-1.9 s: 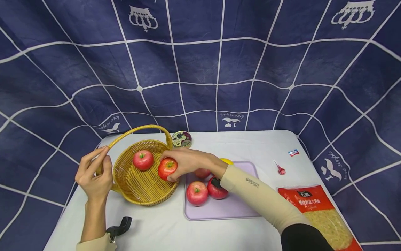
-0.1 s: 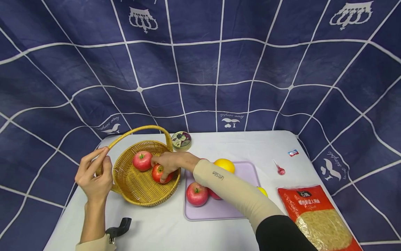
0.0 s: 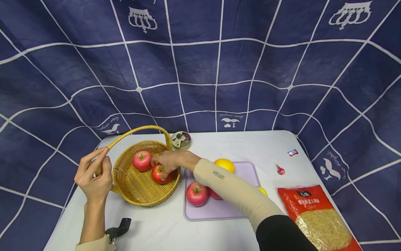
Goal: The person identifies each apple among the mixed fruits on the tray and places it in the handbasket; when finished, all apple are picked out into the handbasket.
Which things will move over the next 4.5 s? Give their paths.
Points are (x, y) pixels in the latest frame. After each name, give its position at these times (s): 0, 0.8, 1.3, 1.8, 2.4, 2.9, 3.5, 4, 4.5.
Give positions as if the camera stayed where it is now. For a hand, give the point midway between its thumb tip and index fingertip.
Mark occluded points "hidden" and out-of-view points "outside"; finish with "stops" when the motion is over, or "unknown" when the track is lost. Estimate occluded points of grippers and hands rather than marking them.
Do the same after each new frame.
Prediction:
dark red apple: (161, 174) (156, 166) (156, 162) stops
pinkish red apple: (214, 195) (214, 195) (214, 195) (214, 195) (214, 195) (214, 195) (214, 195) (218, 188) (217, 188)
right hand: (153, 176) (148, 166) (148, 161) (148, 161) (153, 164) (176, 166) (208, 181) (214, 191) (212, 192)

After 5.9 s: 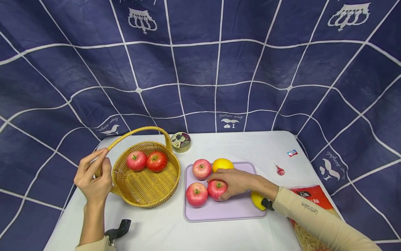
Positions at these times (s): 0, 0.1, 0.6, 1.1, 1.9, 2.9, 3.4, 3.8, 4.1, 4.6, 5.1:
pinkish red apple: (217, 190) (217, 190) (218, 189) (217, 188) (216, 187) (211, 182) (204, 181) (199, 179) (194, 178) (185, 176) (177, 175)
right hand: (211, 193) (211, 193) (211, 193) (210, 192) (210, 190) (205, 185) (197, 184) (191, 183) (186, 182) (177, 180) (168, 179)

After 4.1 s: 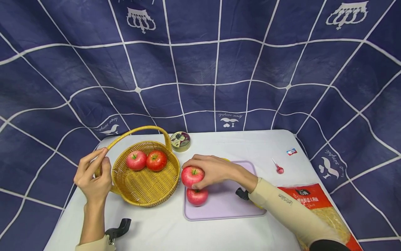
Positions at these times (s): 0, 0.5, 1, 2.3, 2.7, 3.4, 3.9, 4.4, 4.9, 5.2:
pinkish red apple: (193, 177) (184, 175) (177, 174) (152, 176) (147, 178) (142, 181) (142, 184) (136, 186) (132, 181) (132, 181)
right hand: (185, 181) (176, 179) (168, 178) (143, 179) (137, 181) (132, 185) (132, 189) (127, 187) (125, 181) (125, 181)

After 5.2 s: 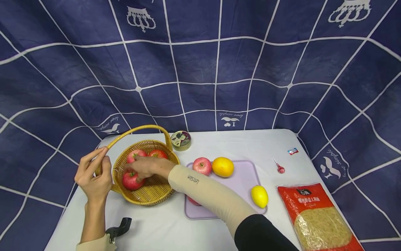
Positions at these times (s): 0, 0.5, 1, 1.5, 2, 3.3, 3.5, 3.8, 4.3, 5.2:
pink apple with a pale top: (193, 201) (193, 201) (193, 201) (193, 201) (193, 201) (197, 193) stops
right hand: (125, 180) (127, 181) (134, 185) (151, 189) (171, 189) (191, 196) (192, 196) (191, 195) (192, 194) (188, 196)

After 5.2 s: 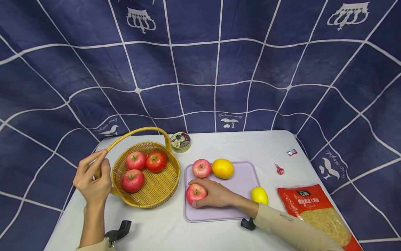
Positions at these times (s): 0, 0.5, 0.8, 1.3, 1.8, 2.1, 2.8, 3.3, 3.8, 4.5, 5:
pink apple with a pale top: (197, 195) (195, 196) (193, 195) (191, 193) (186, 189) (183, 186) (175, 182) (170, 182) (166, 185) (159, 188) (155, 189)
right hand: (188, 198) (186, 200) (184, 199) (181, 196) (176, 191) (173, 188) (165, 186) (159, 186) (155, 190) (149, 194) (146, 196)

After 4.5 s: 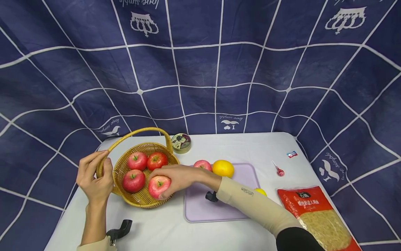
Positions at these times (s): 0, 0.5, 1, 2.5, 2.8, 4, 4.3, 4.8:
pink apple with a pale top: (160, 187) (155, 188) (153, 189) (148, 193) stops
right hand: (149, 193) (147, 195) (145, 195) (142, 197) (140, 196) (143, 186) (156, 183) (179, 174)

